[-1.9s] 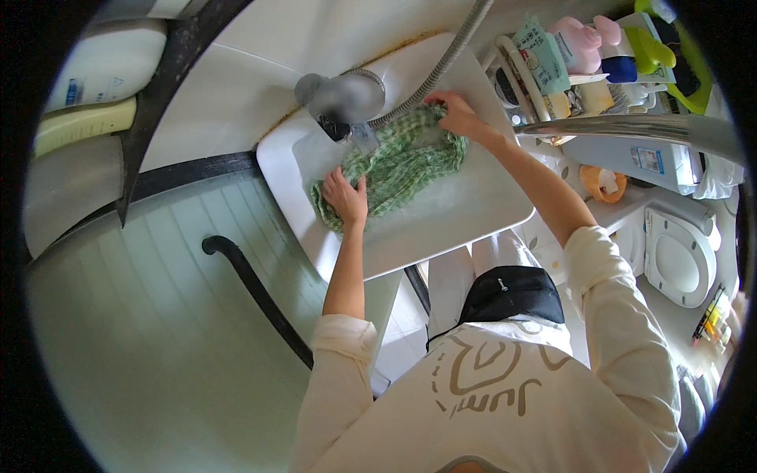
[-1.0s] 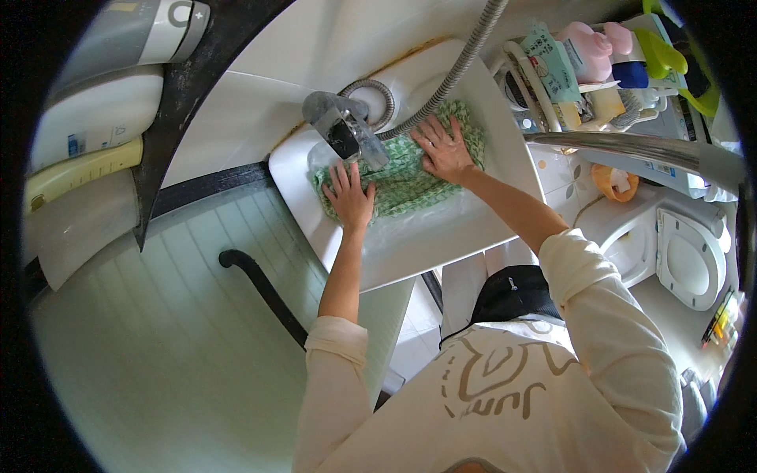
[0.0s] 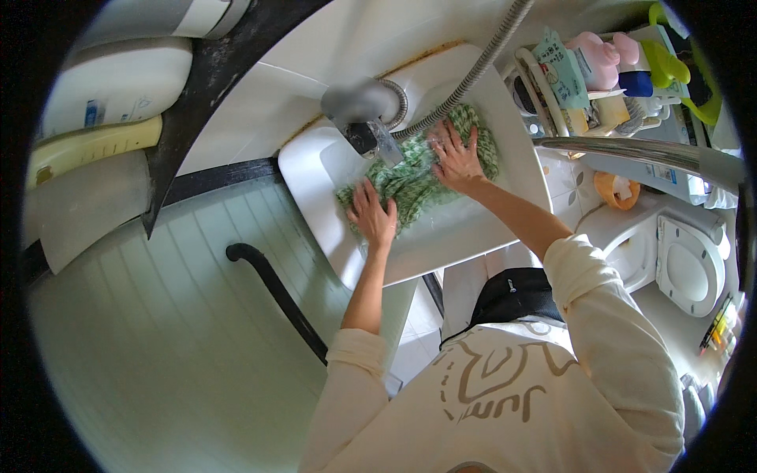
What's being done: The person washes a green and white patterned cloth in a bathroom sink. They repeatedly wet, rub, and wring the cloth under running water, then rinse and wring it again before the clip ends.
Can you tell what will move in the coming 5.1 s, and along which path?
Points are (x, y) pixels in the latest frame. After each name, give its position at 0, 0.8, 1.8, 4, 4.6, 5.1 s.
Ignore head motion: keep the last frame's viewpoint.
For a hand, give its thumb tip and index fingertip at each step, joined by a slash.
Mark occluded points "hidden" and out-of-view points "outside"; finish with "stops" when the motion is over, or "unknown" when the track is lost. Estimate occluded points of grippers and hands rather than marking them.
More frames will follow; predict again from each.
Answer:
green and white patterned cloth: (414, 174) (421, 182) (421, 171) (409, 172) (391, 210) (419, 192)
left hand: (387, 200)/(365, 179) (385, 183)/(358, 161) (383, 180)/(361, 157) (302, 226)/(291, 204) (247, 366)/(213, 313) (330, 237)/(320, 218)
right hand: (436, 162)/(432, 134) (450, 174)/(441, 148) (436, 157)/(427, 133) (476, 186)/(472, 181) (411, 197)/(404, 166) (457, 160)/(448, 139)

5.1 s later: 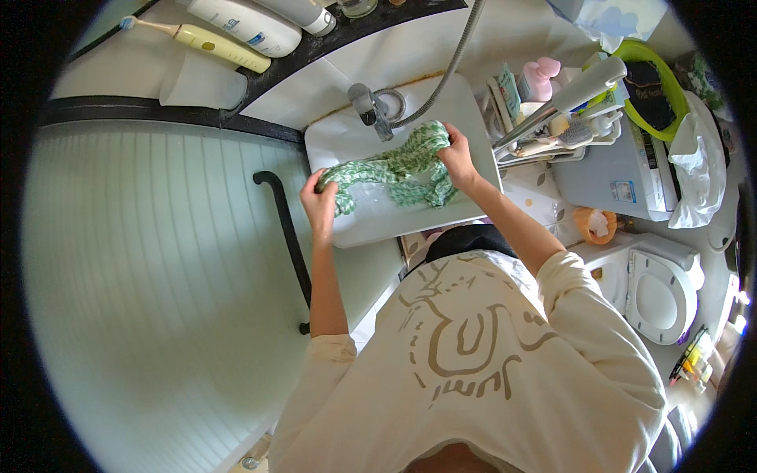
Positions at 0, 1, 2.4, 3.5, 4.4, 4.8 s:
left hand: (331, 183)/(327, 170) (336, 197)/(331, 183) (368, 166)/(363, 152) (384, 172)/(383, 157) (382, 185)/(369, 166) (374, 174)/(366, 152)
right hand: (429, 144)/(426, 131) (443, 155)/(437, 135) (416, 142)/(415, 127) (412, 169)/(404, 149) (426, 179)/(431, 148) (425, 170)/(426, 145)

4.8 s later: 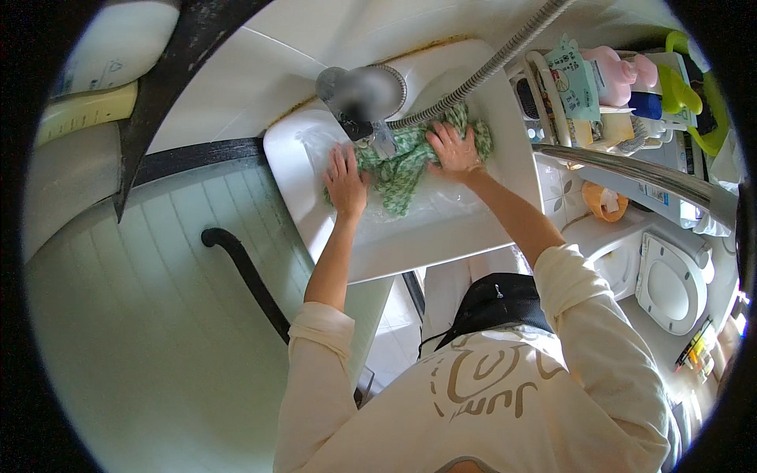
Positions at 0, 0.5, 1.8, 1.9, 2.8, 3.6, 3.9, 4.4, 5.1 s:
green and white patterned cloth: (406, 162) (412, 159) (430, 184) (427, 183) (407, 167) (418, 165) (417, 175) (424, 203) (423, 190)
left hand: (362, 174)/(349, 148) (368, 188)/(357, 161) (360, 209)/(347, 198) (362, 206)/(349, 194) (358, 176)/(358, 149) (366, 201)/(347, 176) (359, 204)/(352, 190) (386, 213)/(404, 171) (333, 284)/(368, 203)
right hand: (429, 164)/(428, 132) (440, 167)/(438, 135) (482, 180)/(484, 152) (474, 183)/(467, 148) (425, 161)/(412, 138) (440, 170)/(425, 150) (449, 195)/(431, 170) (416, 207)/(413, 145) (421, 180)/(416, 150)

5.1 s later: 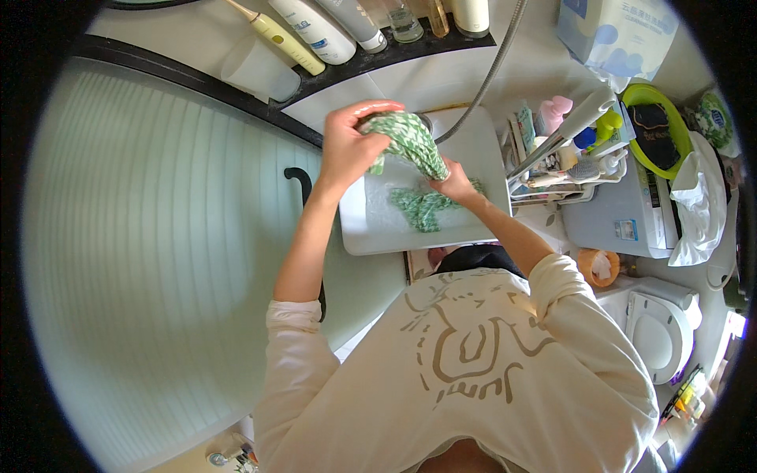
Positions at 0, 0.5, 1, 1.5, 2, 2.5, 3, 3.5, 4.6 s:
green and white patterned cloth: (423, 160) (413, 169) (427, 189) (426, 201) (417, 191) (406, 182) (396, 155) (417, 159) (415, 182)
left hand: (382, 135)/(399, 110) (326, 171)/(327, 144) (398, 204)/(396, 190) (426, 192)/(420, 176) (405, 176)/(401, 161) (405, 183)/(395, 152) (422, 202)/(419, 164) (409, 187)/(403, 174) (389, 184)/(383, 174)
right hand: (429, 180)/(429, 162) (454, 185)/(459, 166) (435, 175)/(431, 157) (427, 187)/(417, 169) (423, 181)/(424, 165) (393, 158)/(389, 138) (386, 113)/(372, 88) (447, 131)/(438, 107) (455, 166)/(448, 180)

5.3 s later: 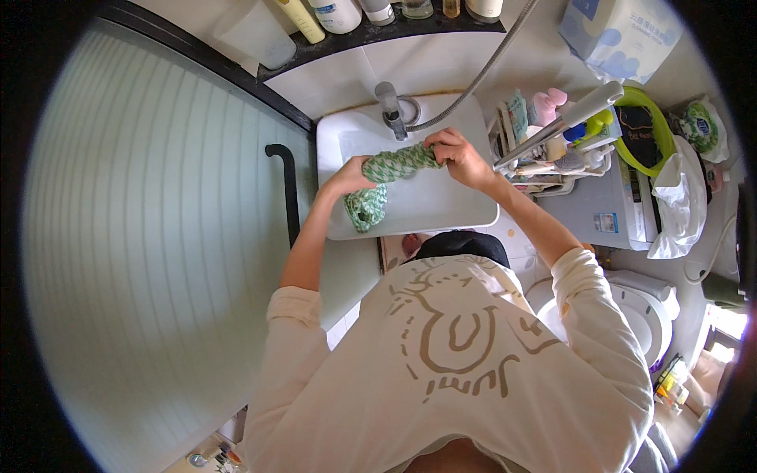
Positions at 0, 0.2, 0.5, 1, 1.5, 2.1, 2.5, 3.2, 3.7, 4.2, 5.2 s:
green and white patterned cloth: (390, 168) (392, 165) (403, 162) (409, 164) (394, 163) (407, 163) (417, 164) (400, 169) (394, 176) (411, 173) (392, 175)
left hand: (377, 184)/(381, 165) (380, 179)/(378, 163) (383, 169)/(378, 157) (387, 166)/(383, 151) (384, 174)/(381, 163) (388, 172)/(380, 165) (388, 164)/(385, 154) (376, 170)/(377, 165) (380, 186)/(378, 175) (388, 172)/(390, 165) (395, 196)/(394, 182)
right hand: (449, 157)/(443, 158) (442, 158)/(434, 148) (451, 137)/(443, 135) (452, 173)/(442, 167) (454, 158)/(442, 147) (459, 136)/(446, 135) (454, 155)/(438, 173) (434, 189)/(427, 170) (428, 187)/(424, 177) (441, 162)/(436, 190) (420, 129)/(424, 131)

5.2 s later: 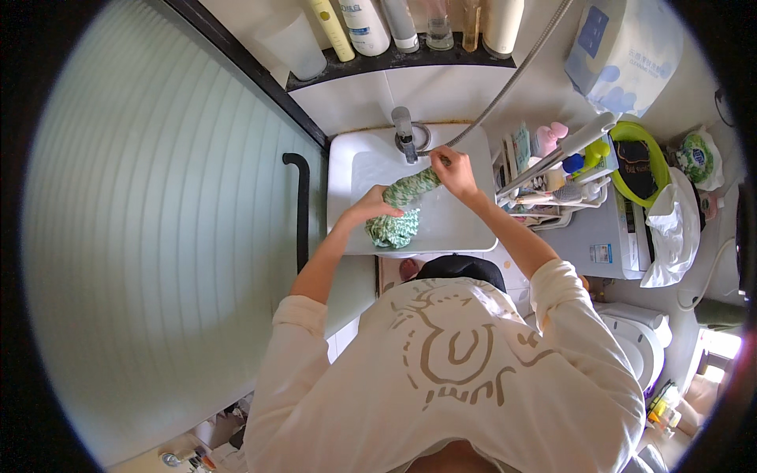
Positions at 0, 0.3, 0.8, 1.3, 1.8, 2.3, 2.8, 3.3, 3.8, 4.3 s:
green and white patterned cloth: (400, 195) (414, 190) (408, 188) (403, 186) (402, 186) (412, 159) (409, 142) (412, 153) (415, 161) (404, 148)
left hand: (400, 215)/(401, 202) (394, 200)/(393, 191) (388, 191)/(392, 180) (400, 202)/(399, 191) (402, 207)/(402, 197) (409, 181)/(400, 168) (407, 200)/(359, 153) (409, 176)/(403, 159) (400, 183)/(399, 165) (398, 149)/(399, 136)
right hand: (431, 153)/(433, 155) (453, 151)/(442, 168) (442, 172)/(443, 191) (440, 152)/(442, 154) (439, 141)/(436, 148) (398, 171)/(391, 164) (402, 135)/(395, 137) (438, 130)/(422, 124) (458, 152)/(443, 138) (444, 178)/(417, 196)

